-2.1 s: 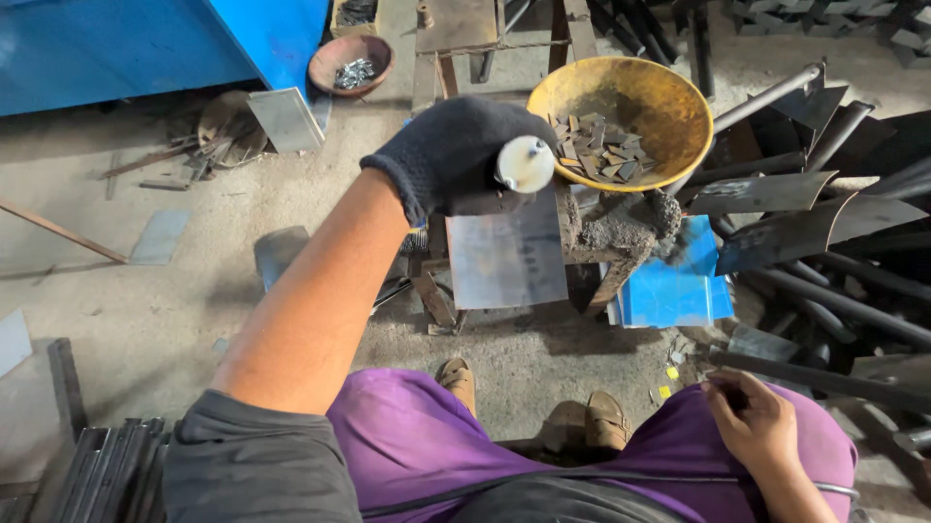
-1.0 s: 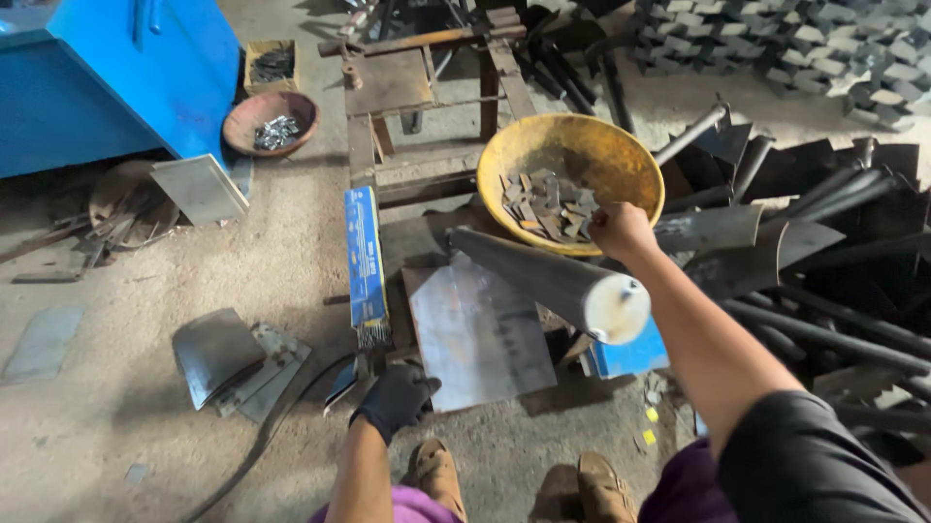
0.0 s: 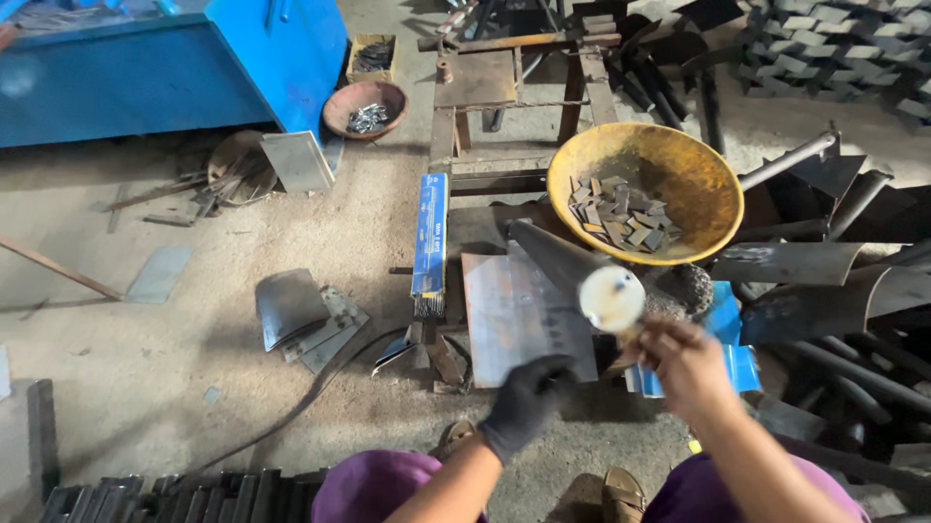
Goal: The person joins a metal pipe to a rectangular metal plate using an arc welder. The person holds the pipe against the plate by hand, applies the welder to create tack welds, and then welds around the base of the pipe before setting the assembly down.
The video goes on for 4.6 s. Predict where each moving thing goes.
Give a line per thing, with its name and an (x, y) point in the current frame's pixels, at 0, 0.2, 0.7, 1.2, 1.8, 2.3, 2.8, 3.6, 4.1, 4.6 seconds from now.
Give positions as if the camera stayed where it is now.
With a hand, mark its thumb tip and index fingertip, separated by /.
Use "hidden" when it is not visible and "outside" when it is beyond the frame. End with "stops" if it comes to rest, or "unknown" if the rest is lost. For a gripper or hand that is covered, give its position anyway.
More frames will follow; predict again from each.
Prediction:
small flat metal tab: (628, 343) (614, 369) (674, 440) (645, 438) (551, 328) (528, 253) hidden hidden hidden hidden
welding electrode holder with cable: hidden hidden hidden hidden hidden (922, 307) (717, 289) (689, 307) (753, 298) (643, 310)
left hand: (571, 379)/(574, 366) (618, 388)/(625, 389) (661, 433)/(689, 437) (639, 436)/(649, 435) (557, 345)/(556, 349) (531, 261)/(524, 257) (528, 274)/(522, 268) (523, 273)/(522, 270) (514, 256)/(516, 256) (522, 254)/(516, 245)
right hand: (653, 331)/(647, 318) (639, 382)/(636, 370) (700, 426)/(696, 422) (836, 472)/(844, 450) (875, 472)/(878, 466) outside/(903, 289) (691, 342)/(744, 296) (661, 348)/(719, 306) (733, 336)/(750, 304) (652, 314)/(644, 308)

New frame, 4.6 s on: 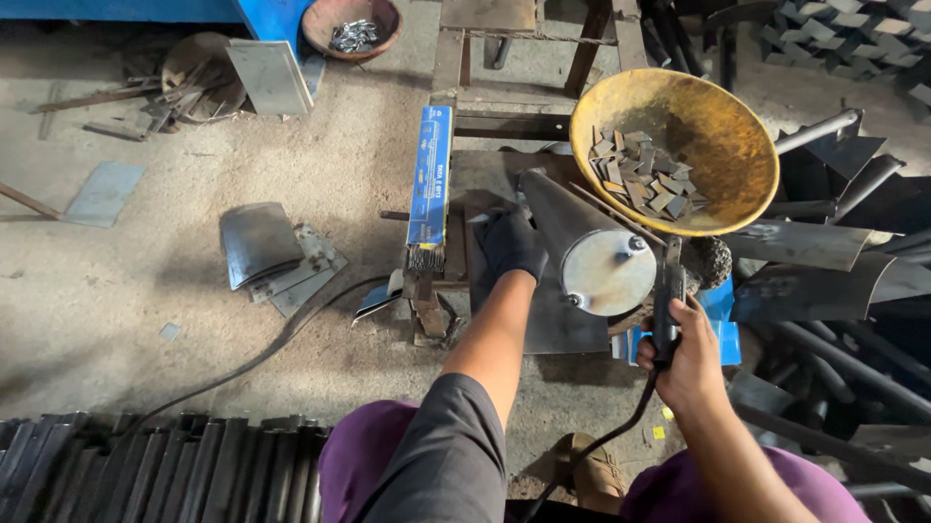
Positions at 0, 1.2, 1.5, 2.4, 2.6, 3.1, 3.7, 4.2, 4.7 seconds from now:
welding electrode holder with cable: (668, 298) (644, 291) (640, 290) (637, 290) (635, 291) (635, 291) (666, 285) (695, 282) (687, 263)
left hand: (540, 220)/(533, 209) (555, 223)/(549, 226) (556, 220)/(549, 226) (568, 186)/(564, 217) (573, 175)/(568, 212) (584, 161)/(575, 201) (572, 214)/(541, 203) (536, 219)/(503, 195) (550, 218)/(550, 173)
right hand: (678, 304)/(667, 295) (648, 297)/(651, 280) (645, 294)/(643, 281) (644, 292)/(634, 282) (643, 291)/(633, 284) (643, 291)/(632, 279) (672, 285)/(665, 273) (703, 279)/(692, 283) (665, 293)/(701, 259)

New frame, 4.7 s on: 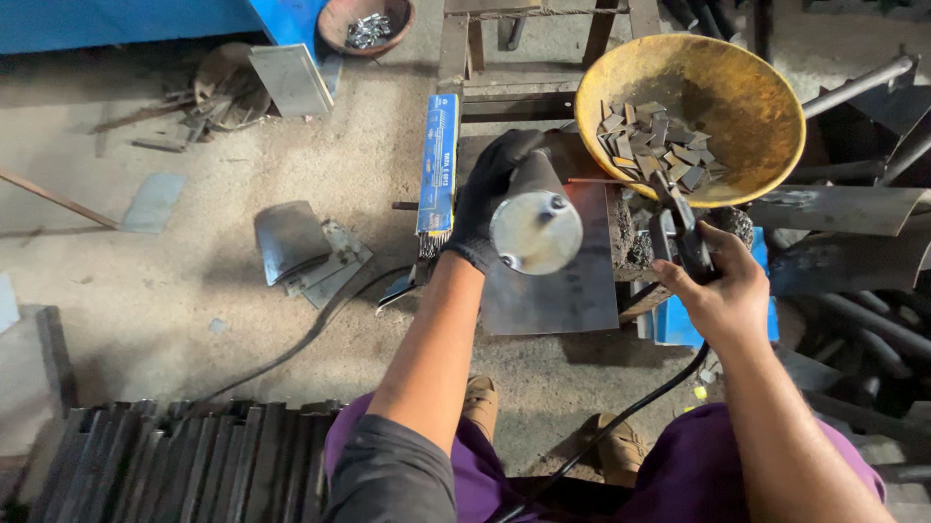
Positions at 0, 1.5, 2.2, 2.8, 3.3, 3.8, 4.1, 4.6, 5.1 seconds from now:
metal pipe with capped end: (535, 200) (574, 201) (554, 198) (531, 191) (612, 206) (580, 199) (556, 194) stops
welding electrode holder with cable: (681, 232) (633, 227) stops
left hand: (535, 197)/(530, 153) (528, 176)/(540, 143) (545, 193)/(537, 184) (544, 187)/(539, 171) (571, 189)/(576, 161) (560, 192)/(557, 172) (551, 188)/(549, 152) (550, 188)/(545, 155) (550, 193)/(554, 162)
right hand: (658, 266)/(698, 228) (615, 262)/(652, 227) (618, 260)/(650, 228) (614, 265)/(649, 229) stops

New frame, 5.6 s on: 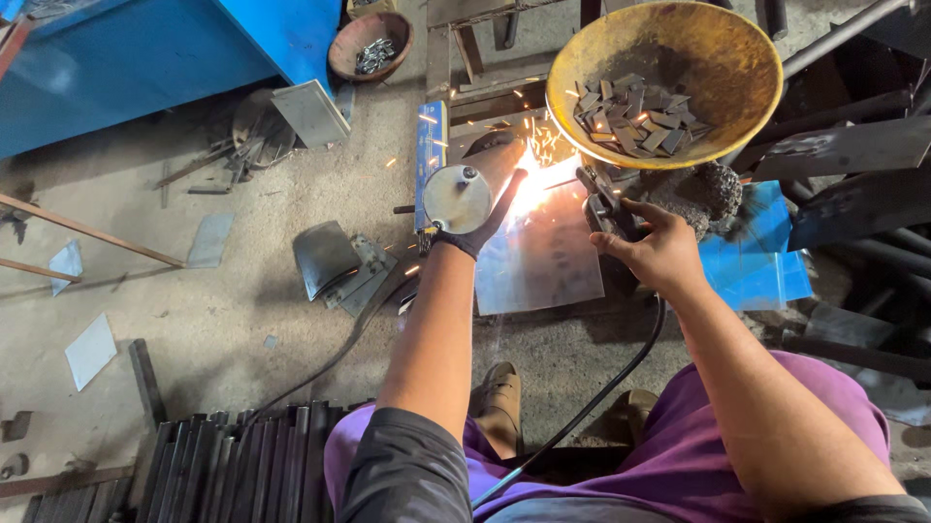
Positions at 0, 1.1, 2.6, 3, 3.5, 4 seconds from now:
metal pipe with capped end: (479, 182) (616, 112) (676, 63) (692, 65) stops
rectangular metal plate: (540, 241) (545, 228) (552, 223) stops
welding electrode holder with cable: (608, 205) (523, 268) (516, 252) (521, 250) stops
left hand: (527, 172)/(521, 140) (514, 289)/(512, 307) (529, 283)/(529, 305) (524, 279)/(522, 296) (520, 277)/(517, 299) (517, 277)/(514, 303)
right hand: (595, 242)/(626, 202) (542, 293)/(535, 263) (532, 276)/(533, 244) (536, 275)/(538, 245) stops

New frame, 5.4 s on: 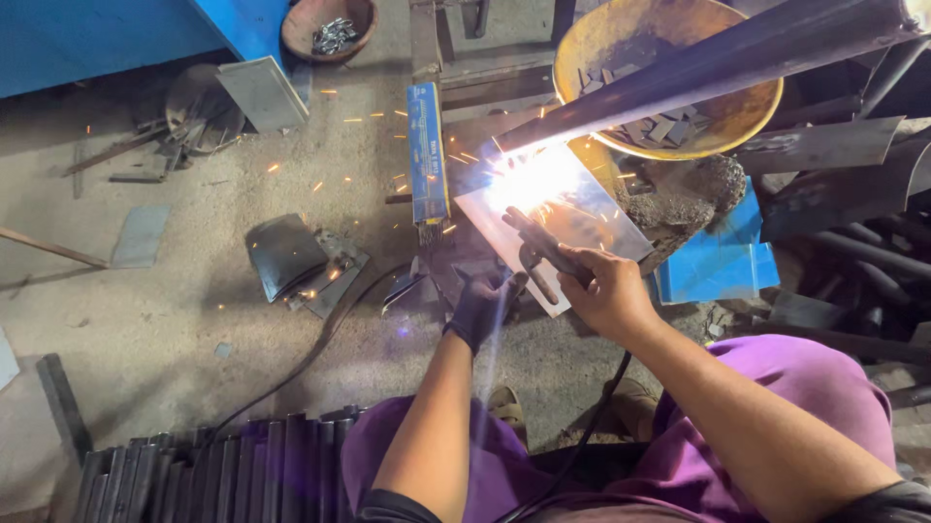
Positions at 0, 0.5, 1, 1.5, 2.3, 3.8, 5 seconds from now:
metal pipe with capped end: (698, 76) (690, 76) (604, 42) (310, 192) (350, 264) (346, 270) (351, 273)
rectangular metal plate: (556, 218) (572, 240) (593, 236) (541, 80) (473, 90) (488, 97) (492, 106)
small flat metal tab: hidden (511, 178) (526, 197) (529, 175) (507, 162) hidden hidden
welding electrode holder with cable: (545, 250) (713, 166) (794, 179) (664, 229) (587, 214) (576, 209) (576, 208)
left hand: (521, 275)/(517, 297) (542, 201)/(532, 138) (602, 93)/(591, 63) (356, 165)/(337, 171) (363, 253)/(340, 245) stops
right hand: (562, 278)/(564, 246) (732, 196)/(735, 165) (823, 193)/(797, 167) (643, 287)/(683, 215) (573, 263)/(604, 201) (558, 257)/(591, 200) (556, 257)/(584, 196)

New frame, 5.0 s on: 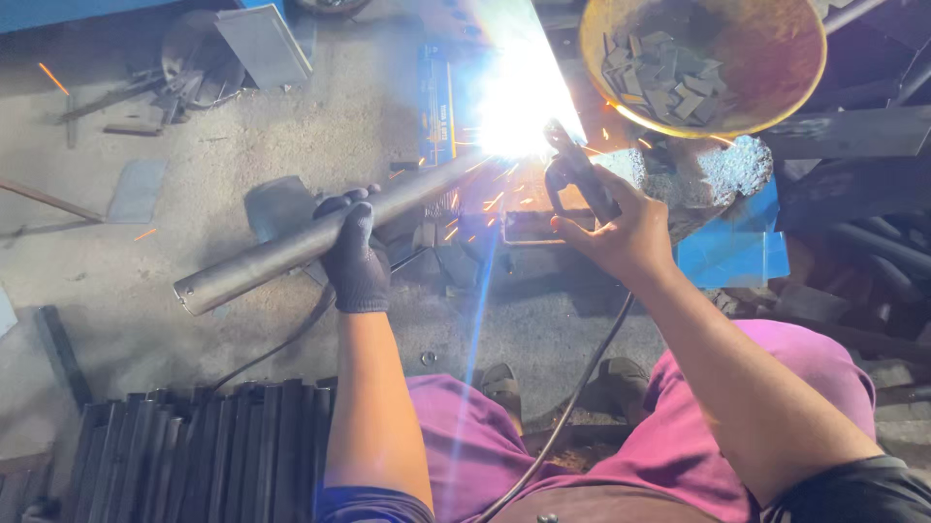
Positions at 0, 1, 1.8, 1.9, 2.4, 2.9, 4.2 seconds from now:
metal pipe with capped end: (346, 228) (348, 226) (370, 233) (435, 266) (613, 289) (617, 303) (618, 305)
rectangular metal plate: (502, 61) (501, 64) (509, 56) (517, 55) (641, 68) (651, 90) (650, 82)
small flat metal tab: hidden hidden (524, 109) (520, 108) (540, 121) hidden hidden
welding electrode holder with cable: (580, 174) (581, 174) (610, 147) (616, 154) (610, 172) (593, 176) (589, 175)
left hand: (366, 210)/(342, 201) (369, 210)/(348, 202) (406, 223)/(388, 205) (460, 245)/(458, 230) (641, 316)/(645, 316) (639, 332)/(640, 322) (641, 327)/(641, 320)
right hand: (556, 223)/(590, 162) (560, 222)/(600, 163) (588, 206)/(634, 145) (596, 206)/(639, 146) (602, 231)/(627, 159) (580, 226)/(612, 160) (574, 228)/(608, 160)

